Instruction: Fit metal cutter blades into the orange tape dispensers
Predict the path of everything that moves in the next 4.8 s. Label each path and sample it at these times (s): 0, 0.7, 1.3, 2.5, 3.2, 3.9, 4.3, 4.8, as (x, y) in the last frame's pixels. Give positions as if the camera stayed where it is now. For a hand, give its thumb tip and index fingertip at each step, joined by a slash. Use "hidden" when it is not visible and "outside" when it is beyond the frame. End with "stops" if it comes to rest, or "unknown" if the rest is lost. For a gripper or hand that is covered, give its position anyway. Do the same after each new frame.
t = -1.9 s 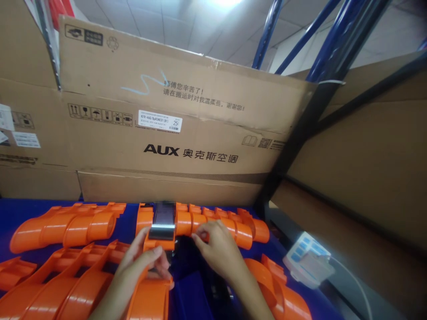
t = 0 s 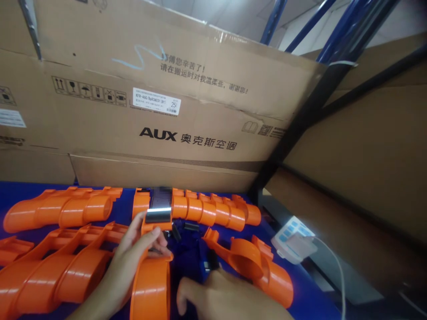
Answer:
orange tape dispenser body: (152, 271) (154, 270) (154, 265) (155, 262) (156, 262) (155, 263) (153, 265) (157, 271)
black roller: (158, 216) (160, 217) (159, 215) (160, 217) (161, 219) (158, 218) (169, 229) hidden
small blue side cap: hidden (210, 228) (179, 213) (184, 216) (178, 228) (175, 232) (179, 240) (169, 239)
left hand: (161, 224)/(157, 220) (162, 224)/(158, 219) (162, 223)/(159, 216) (163, 222)/(155, 212) (163, 224)/(155, 213) (163, 223)/(158, 216) (171, 237)/(173, 214) (169, 233)/(172, 213)
right hand: (198, 316)/(187, 315) (187, 229)/(194, 235) (178, 214)/(175, 197) (180, 216)/(184, 215) (177, 228)/(176, 236) (175, 233)/(177, 236) (184, 226)/(177, 204) (174, 230)/(176, 222)

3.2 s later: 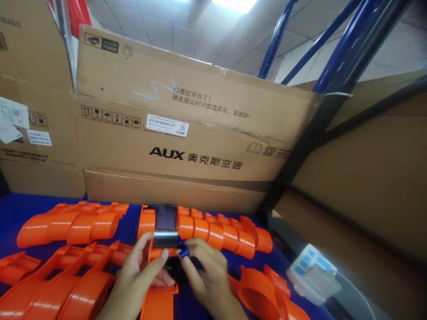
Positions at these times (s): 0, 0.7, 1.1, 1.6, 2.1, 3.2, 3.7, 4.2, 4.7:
orange tape dispenser body: (159, 292) (158, 293) (157, 296) (162, 303) (159, 299) hidden (185, 268) stops
black roller: (165, 241) (163, 241) (175, 254) hidden hidden hidden hidden hidden hidden
small blue side cap: (183, 252) (180, 257) (186, 267) (175, 266) (156, 251) hidden (154, 265) stops
long blue plastic cover: hidden hidden hidden hidden (193, 300) (190, 243) stops
left hand: (169, 247)/(159, 234) (168, 246)/(163, 237) (176, 263)/(178, 237) (175, 259)/(177, 235) (158, 246)/(168, 240) unknown
right hand: (183, 252)/(181, 262) (181, 259)/(183, 262) (192, 251)/(183, 227) (181, 256)/(183, 246) (201, 286)/(191, 279) (193, 245)/(188, 228) (189, 258)/(186, 233) stops

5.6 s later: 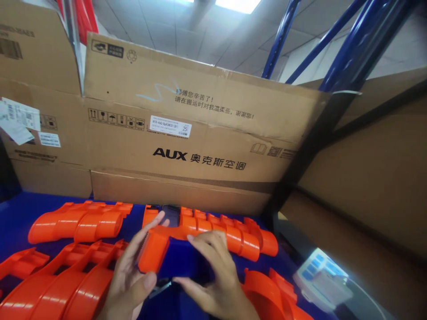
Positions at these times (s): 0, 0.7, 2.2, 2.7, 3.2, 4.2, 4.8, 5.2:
orange tape dispenser body: (167, 242) (171, 239) (162, 229) (145, 223) (134, 219) stops
long blue plastic cover: (181, 260) (178, 262) (186, 213) hidden hidden hidden hidden hidden
left hand: (153, 263)/(152, 224) (161, 249)/(148, 229) (165, 247)/(158, 221) unknown
right hand: (180, 273)/(189, 234) (177, 277)/(183, 238) (217, 231)/(196, 221) (216, 232)/(188, 239) (210, 236)/(183, 246) (226, 233)/(195, 246) (239, 233)/(208, 248) (230, 229)/(208, 239)

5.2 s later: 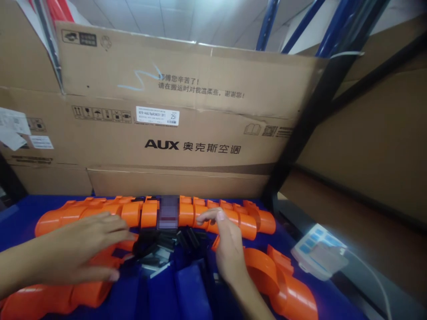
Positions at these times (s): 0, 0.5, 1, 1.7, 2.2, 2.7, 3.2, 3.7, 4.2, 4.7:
orange tape dispenser body: (97, 280) (96, 275) (117, 261) (164, 268) (128, 253) (137, 256) (149, 265) (147, 266) stops
metal cutter blade: hidden hidden hidden hidden (160, 271) (163, 258) (181, 220) (182, 217) (182, 218) (177, 219)
left hand: (115, 263)/(137, 238) (78, 292)/(118, 247) (100, 280)/(130, 236) (175, 227)/(184, 225) (141, 211)/(149, 209) (143, 215)/(144, 204) (154, 219)/(153, 206) (154, 221)/(156, 210) (155, 222)/(156, 212) (159, 226)/(160, 214)
right hand: (221, 211)/(201, 223) (216, 211)/(197, 224) (188, 220)/(183, 211) (188, 214)/(183, 217) (175, 266)/(165, 263) (176, 251)/(170, 252) (189, 217)/(191, 223) (191, 215)/(191, 219) (189, 215)/(190, 223) (185, 221)/(184, 228)

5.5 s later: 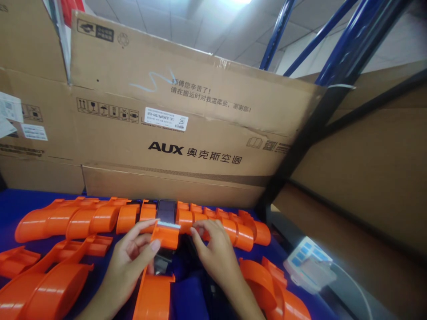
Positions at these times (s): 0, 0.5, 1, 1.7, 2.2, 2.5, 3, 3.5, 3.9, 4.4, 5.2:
orange tape dispenser body: (154, 284) (152, 282) (162, 285) (161, 291) (151, 288) (151, 288) (150, 289) (151, 288) (153, 286) stops
black roller: hidden (190, 239) (180, 234) (168, 239) (159, 234) (159, 233) (160, 233) (160, 233) (161, 233) (164, 237) (162, 237)
small blue side cap: hidden hidden hidden hidden hidden hidden hidden (203, 244) (190, 237) (186, 245) (179, 247)
left hand: (160, 236)/(157, 219) (156, 231)/(155, 216) (163, 239)/(160, 223) (167, 248)/(164, 229) (160, 238)/(156, 226) (160, 238)/(155, 224) (162, 240)/(155, 225) (161, 239)/(156, 226) (163, 239)/(158, 226) (166, 243)/(161, 230) (166, 242)/(161, 231)
right hand: (192, 228)/(193, 231) (190, 237)/(195, 244) (185, 242)/(182, 227) (181, 248)/(175, 224) (192, 248)/(194, 249) (191, 259)/(191, 255) (196, 260)/(191, 263) (192, 234)/(198, 254) (193, 233)/(195, 237) (190, 239)/(183, 234) (179, 249)/(180, 254)

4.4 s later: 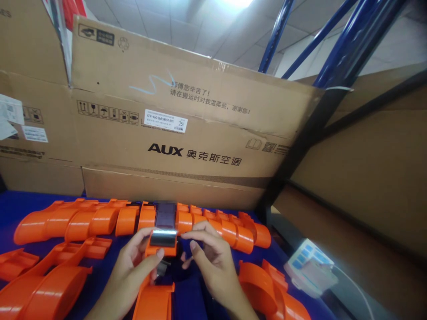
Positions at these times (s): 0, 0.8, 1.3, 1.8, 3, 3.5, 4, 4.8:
orange tape dispenser body: (154, 291) (154, 289) (156, 288) (156, 288) (142, 288) (133, 289) (135, 290) (172, 296)
small blue side cap: (185, 247) (178, 249) (177, 250) (176, 254) (143, 235) (125, 228) (126, 228) (153, 254)
long blue plastic cover: (189, 300) (189, 300) (189, 300) (189, 300) (189, 300) (189, 300) (172, 288) (186, 252)
left hand: (165, 246)/(161, 232) (165, 244)/(160, 233) (164, 246)/(160, 233) (164, 245)/(161, 232) (144, 232)/(163, 225) (127, 223)/(152, 220) (127, 230)/(149, 225) (152, 252)/(165, 233)
right hand: (189, 241)/(182, 236) (178, 251)/(180, 256) (180, 255)/(181, 262) (178, 258)/(181, 266) (192, 241)/(192, 248) (167, 307)/(189, 298) (186, 266)/(188, 279) (189, 239)/(186, 239)

